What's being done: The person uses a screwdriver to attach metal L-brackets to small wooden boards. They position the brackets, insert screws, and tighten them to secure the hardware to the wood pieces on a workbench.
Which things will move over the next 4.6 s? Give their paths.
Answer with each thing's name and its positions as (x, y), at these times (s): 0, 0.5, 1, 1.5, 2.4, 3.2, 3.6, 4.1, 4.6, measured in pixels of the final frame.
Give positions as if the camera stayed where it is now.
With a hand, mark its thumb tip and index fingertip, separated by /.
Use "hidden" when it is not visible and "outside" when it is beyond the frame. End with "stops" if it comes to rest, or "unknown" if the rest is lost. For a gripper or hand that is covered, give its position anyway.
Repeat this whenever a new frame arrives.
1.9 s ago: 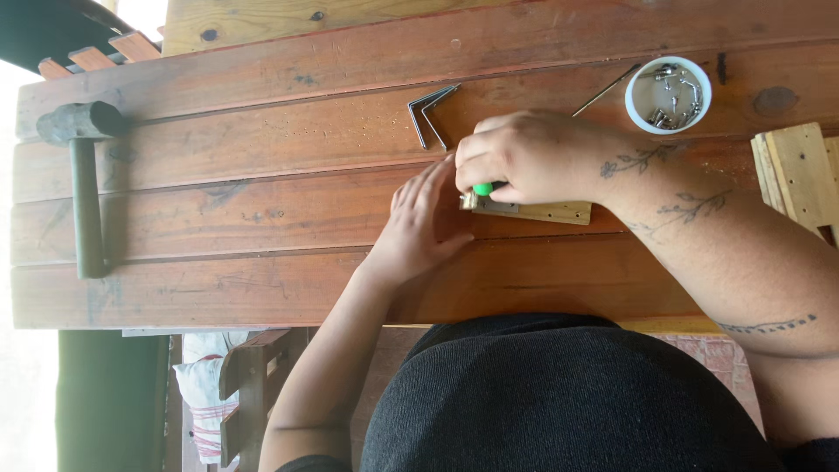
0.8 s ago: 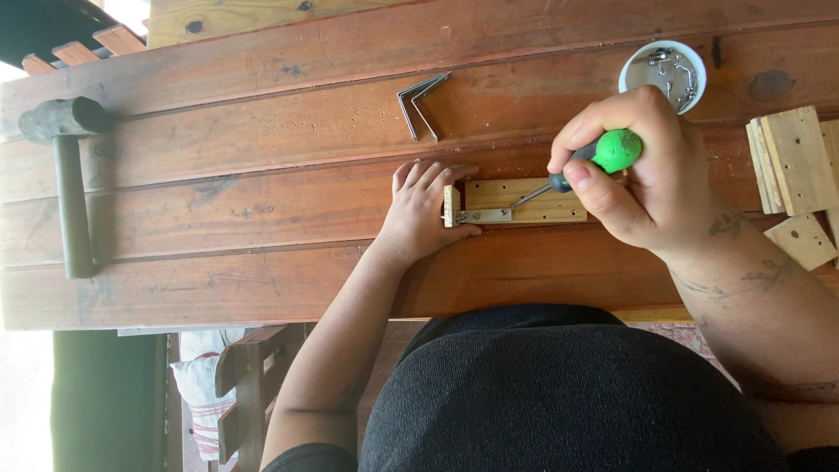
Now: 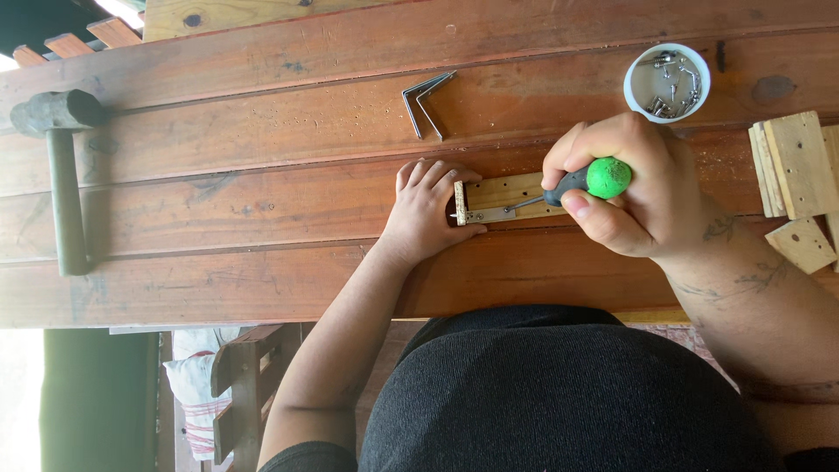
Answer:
green and black screwdriver: (556, 195) (542, 174) (541, 176) (559, 177) (544, 197) (544, 204) (519, 209) (546, 203) (528, 192)
right hand: (568, 193)/(575, 162) (513, 196)/(523, 145) (541, 182)/(538, 150) (529, 167)/(621, 159) (563, 198)/(618, 176) (569, 217)/(605, 193) (613, 172)/(562, 194) (548, 221)/(616, 184) (597, 186)/(572, 179)

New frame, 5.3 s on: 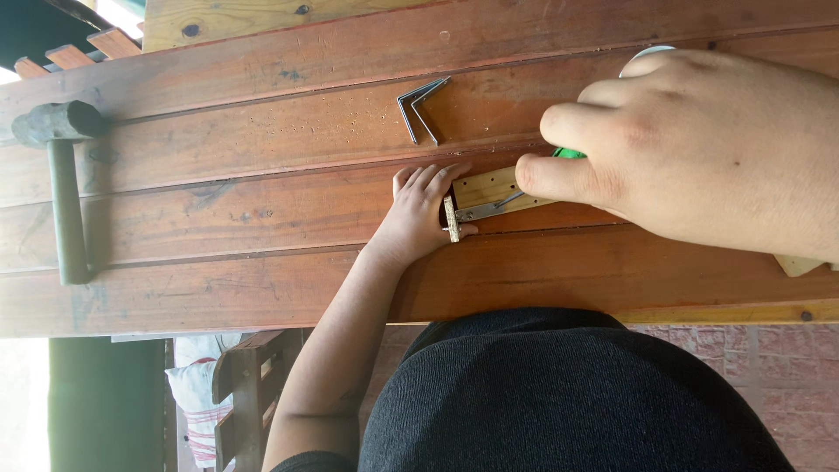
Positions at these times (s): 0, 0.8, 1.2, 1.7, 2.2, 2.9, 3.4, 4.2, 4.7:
green and black screwdriver: (522, 193) (532, 187) (534, 189) (543, 198) (538, 197) (539, 201) (530, 202) (541, 202) (553, 180)
right hand: (599, 157)/(553, 169) (588, 178)/(568, 165) (596, 175)/(578, 172) (596, 202)/(610, 187) (544, 210)/(590, 180) (556, 213)/(585, 178) (554, 218)/(582, 182) (584, 219)/(596, 193) (551, 189)/(639, 161)

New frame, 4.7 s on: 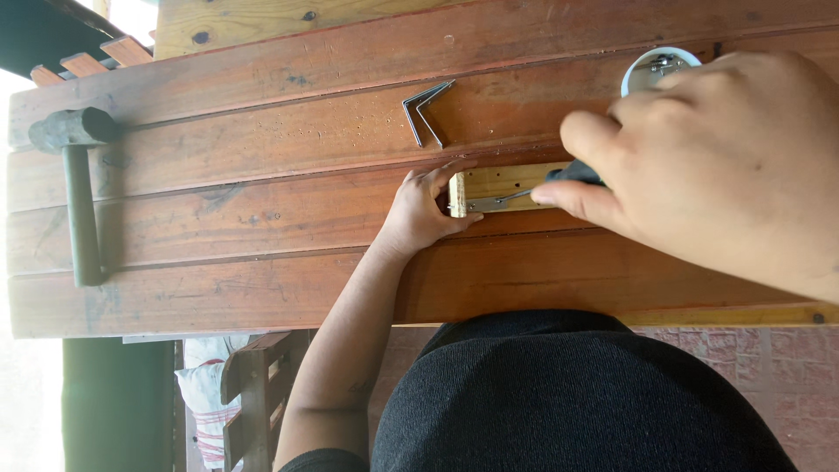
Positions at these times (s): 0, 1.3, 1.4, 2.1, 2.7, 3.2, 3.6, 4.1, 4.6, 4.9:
green and black screwdriver: (553, 178) (536, 199) (538, 197) (537, 193) (548, 180) (571, 182) (553, 182) (554, 195) stops
right hand: (551, 187)/(639, 158) (561, 220)/(591, 190) (555, 220)/(608, 187) (563, 217)/(598, 182) (615, 184)/(582, 150) (560, 190)/(654, 178) (597, 188)/(617, 159) (600, 209)/(582, 161) (563, 201)/(657, 189) (606, 198)/(590, 173)

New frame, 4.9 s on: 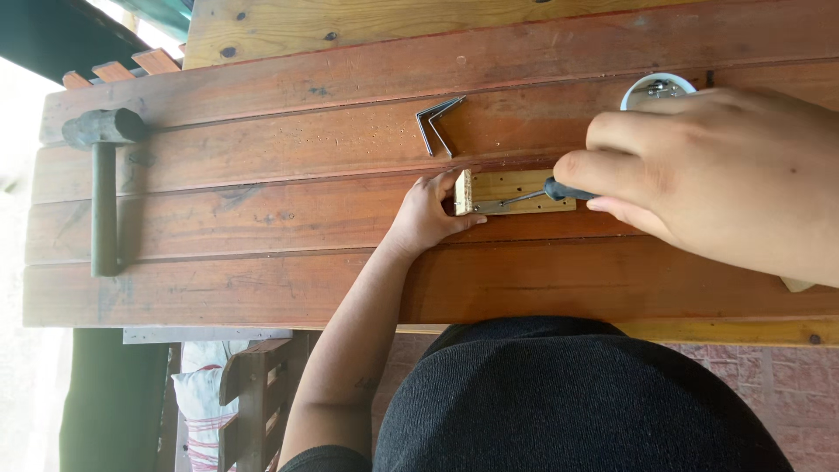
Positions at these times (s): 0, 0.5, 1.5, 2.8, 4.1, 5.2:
green and black screwdriver: (552, 189) (549, 191) (546, 201) (532, 179) (519, 179) (494, 189)
L-shaped wooden assembly with metal bracket: (511, 191) (510, 192) (510, 188) (505, 187) (503, 189) (493, 192)
right hand: (602, 197)/(588, 173) (554, 170)/(637, 173) (574, 222)/(578, 191) (593, 191)/(558, 179) (570, 185)/(540, 184) (552, 184)/(531, 186)

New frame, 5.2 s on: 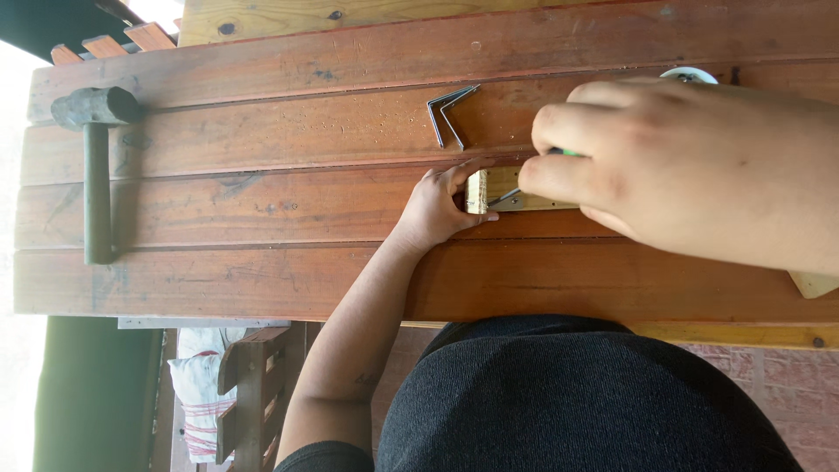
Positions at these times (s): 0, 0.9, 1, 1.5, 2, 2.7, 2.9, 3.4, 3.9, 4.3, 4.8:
green and black screwdriver: (516, 191) (501, 208) (500, 210) (499, 211) (499, 210) (591, 207) (680, 185) (602, 200) (607, 195) stops
L-shaped wooden assembly with metal bracket: (506, 189) (483, 193) (484, 196) (489, 194) (509, 188) (525, 186) (520, 178) (472, 199) (461, 235) (443, 226) (391, 205)
left hand: (497, 219)/(494, 161) (490, 214)/(493, 161) (499, 219)/(492, 162) (502, 221)/(499, 163) (495, 219)/(494, 157) (495, 216)/(493, 158) (491, 213)/(483, 157) (444, 236)/(429, 179) (428, 263)/(412, 209) (404, 286)/(385, 212) (344, 272)/(303, 206)
right hand: (579, 189)/(557, 190) (546, 214)/(551, 213) (585, 187)/(591, 213) (578, 198)/(593, 215) (569, 224)/(573, 243) (632, 226)/(656, 205) (728, 213)/(739, 191) (627, 237)/(635, 215) (511, 236)/(505, 217) (495, 229)/(491, 218) (440, 211)/(434, 204)

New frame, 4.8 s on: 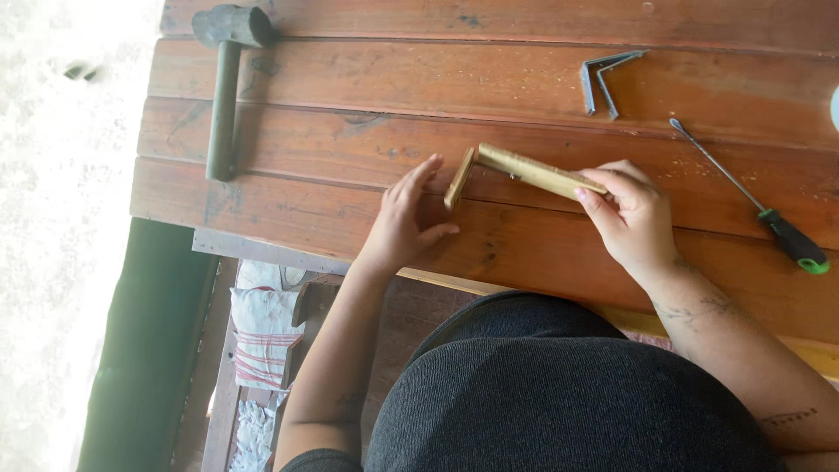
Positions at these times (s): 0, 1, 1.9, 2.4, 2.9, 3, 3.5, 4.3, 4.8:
L-shaped wooden assembly with metal bracket: (524, 170) (405, 80) (401, 80) (384, 78) stops
left hand: (458, 232)/(434, 157) (401, 213)/(406, 209) (405, 215)/(404, 211) (400, 215)/(403, 212) (406, 217)/(404, 217) (407, 215)/(403, 217) (531, 209)/(540, 201) (760, 241)/(773, 244) (746, 226)/(758, 230)
right hand: (581, 184)/(576, 176) (453, 84)/(446, 73) (449, 81)/(445, 71) (431, 82)/(424, 71) (455, 100)/(452, 63) (478, 119)/(476, 85) (720, 215)/(711, 207) outside outside

